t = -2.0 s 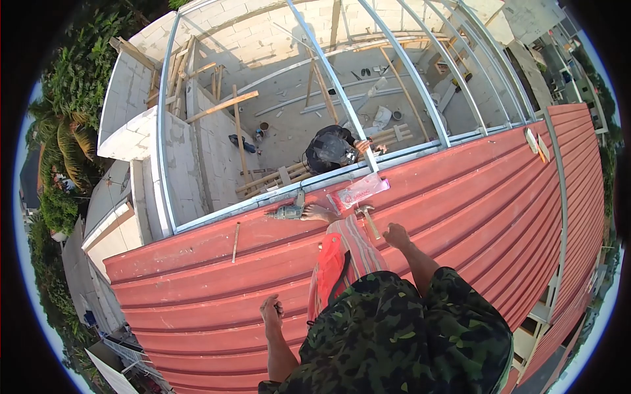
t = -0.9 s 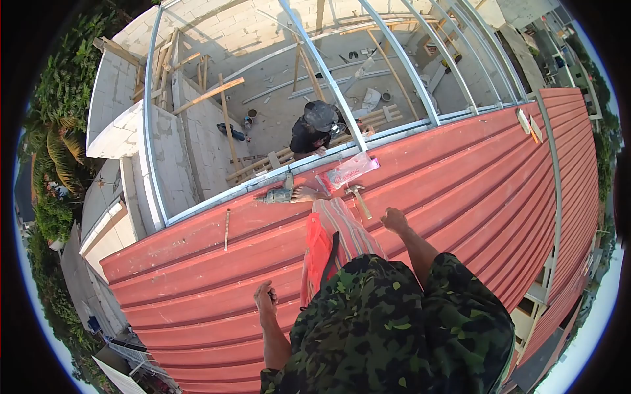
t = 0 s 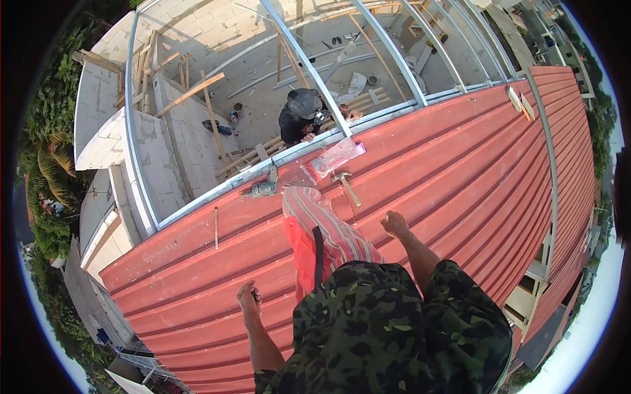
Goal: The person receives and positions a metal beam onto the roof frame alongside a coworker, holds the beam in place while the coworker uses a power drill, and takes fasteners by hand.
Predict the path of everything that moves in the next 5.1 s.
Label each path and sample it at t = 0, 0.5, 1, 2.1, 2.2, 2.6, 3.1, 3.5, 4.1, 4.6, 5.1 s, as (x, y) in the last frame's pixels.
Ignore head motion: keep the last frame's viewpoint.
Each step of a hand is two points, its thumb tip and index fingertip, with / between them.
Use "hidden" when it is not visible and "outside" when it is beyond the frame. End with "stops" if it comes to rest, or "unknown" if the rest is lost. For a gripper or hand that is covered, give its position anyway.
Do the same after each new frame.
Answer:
small dark screws: (255, 295) (255, 302) (268, 257) (310, 243) (315, 240) (324, 230) (330, 224) (338, 214) (340, 198) (338, 221) hidden
left hand: (251, 286)/(254, 282) (250, 293)/(252, 289) (265, 244)/(267, 241) (306, 234)/(307, 230) (311, 230)/(312, 227) (321, 221)/(322, 218) (328, 213)/(329, 210) (336, 204)/(338, 202) (339, 188)/(340, 187) (332, 209)/(332, 206) (320, 109)/(321, 108)
right hand: (381, 220)/(387, 216) (400, 206)/(406, 203) (425, 204)/(428, 204) (429, 176)/(432, 174) (430, 175)/(433, 172) (435, 177)/(437, 173) (439, 178)/(441, 175) (438, 173)/(440, 170) (441, 170)/(443, 168) (453, 160)/(454, 158) (467, 169)/(470, 168)

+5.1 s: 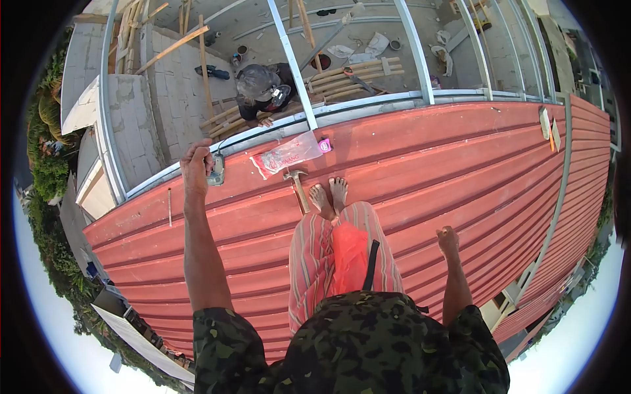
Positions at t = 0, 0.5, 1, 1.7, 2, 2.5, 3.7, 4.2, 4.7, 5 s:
left hand: (207, 150)/(213, 145) (224, 198)/(228, 195) (134, 225)/(137, 220) (267, 148)/(269, 149) (280, 127)/(281, 129) (291, 111)/(290, 111) (299, 110)/(292, 113) (300, 109)/(295, 111) stops
right hand: (438, 230)/(443, 228) (419, 188)/(425, 182) (422, 192)/(428, 186) (385, 119)/(389, 115) (359, 101)/(363, 100) (342, 103)/(344, 102) (337, 105)/(343, 105) stops

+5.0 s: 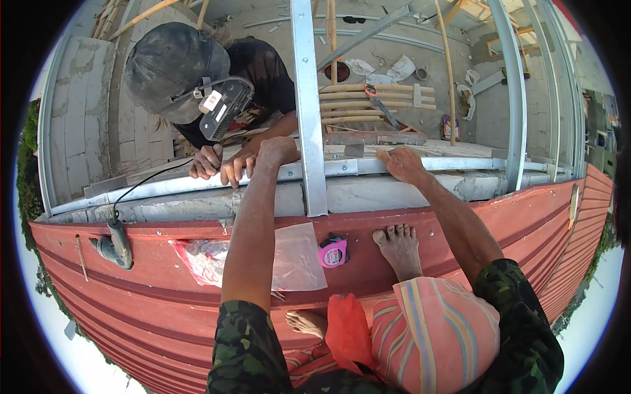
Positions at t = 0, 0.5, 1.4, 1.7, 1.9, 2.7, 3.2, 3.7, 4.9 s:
left hand: (299, 151)/(291, 151) (296, 152)/(290, 151) (295, 155)/(289, 152) (297, 152)/(288, 150) (294, 154)/(287, 151) (298, 157)/(286, 150) (297, 152)/(285, 148) (298, 152)/(287, 149) (338, 192)/(332, 166)
right hand: (383, 160)/(382, 157) (372, 161)/(369, 154) (376, 170)/(375, 160) stops

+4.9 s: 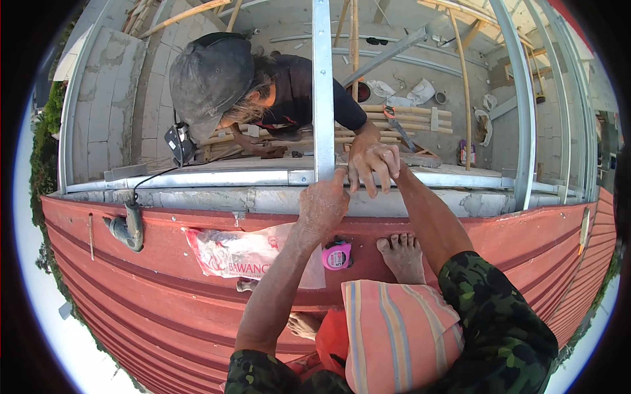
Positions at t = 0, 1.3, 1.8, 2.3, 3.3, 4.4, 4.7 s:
left hand: (344, 194)/(341, 170) (354, 200)/(347, 181) (357, 201)/(346, 179) stops

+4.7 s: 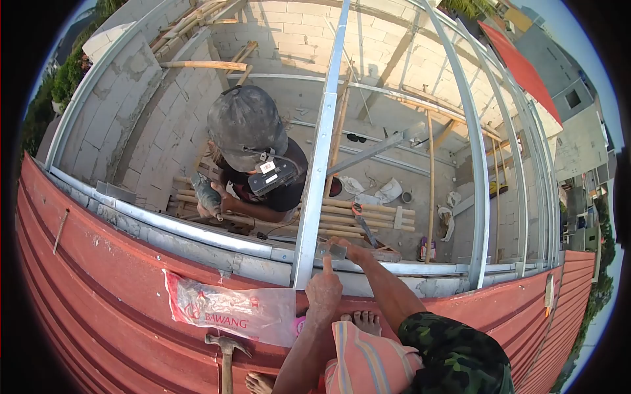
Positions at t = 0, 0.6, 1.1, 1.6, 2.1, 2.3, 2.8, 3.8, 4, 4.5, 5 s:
small dark screws: hidden hidden hidden hidden (293, 264) (274, 246) (275, 251) hidden hidden hidden hidden
small grey metal bracket: (334, 251) (336, 250) (339, 251) (338, 250) (341, 249) stops
left hand: (332, 277)/(326, 258) (331, 277)/(324, 258) (332, 277)/(325, 257) (332, 276)/(325, 258) (289, 252)/(301, 246) (250, 240)/(271, 231) (248, 243)/(275, 229) (247, 243)/(264, 236) (243, 241)/(261, 233) (259, 256)/(274, 260) (339, 275)/(329, 265)

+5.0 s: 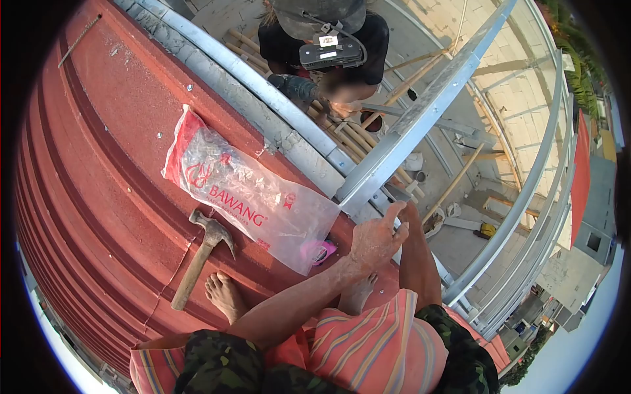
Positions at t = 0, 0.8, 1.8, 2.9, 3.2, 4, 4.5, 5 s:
left hand: (402, 225)/(394, 208) (387, 215)/(389, 201) stops
right hand: (394, 191)/(389, 186) (390, 187)/(386, 182) (393, 186)/(385, 182) (393, 188)/(387, 183) (393, 191)/(388, 187) (391, 194)/(387, 190) (382, 187)/(379, 182) (383, 180)/(375, 176)

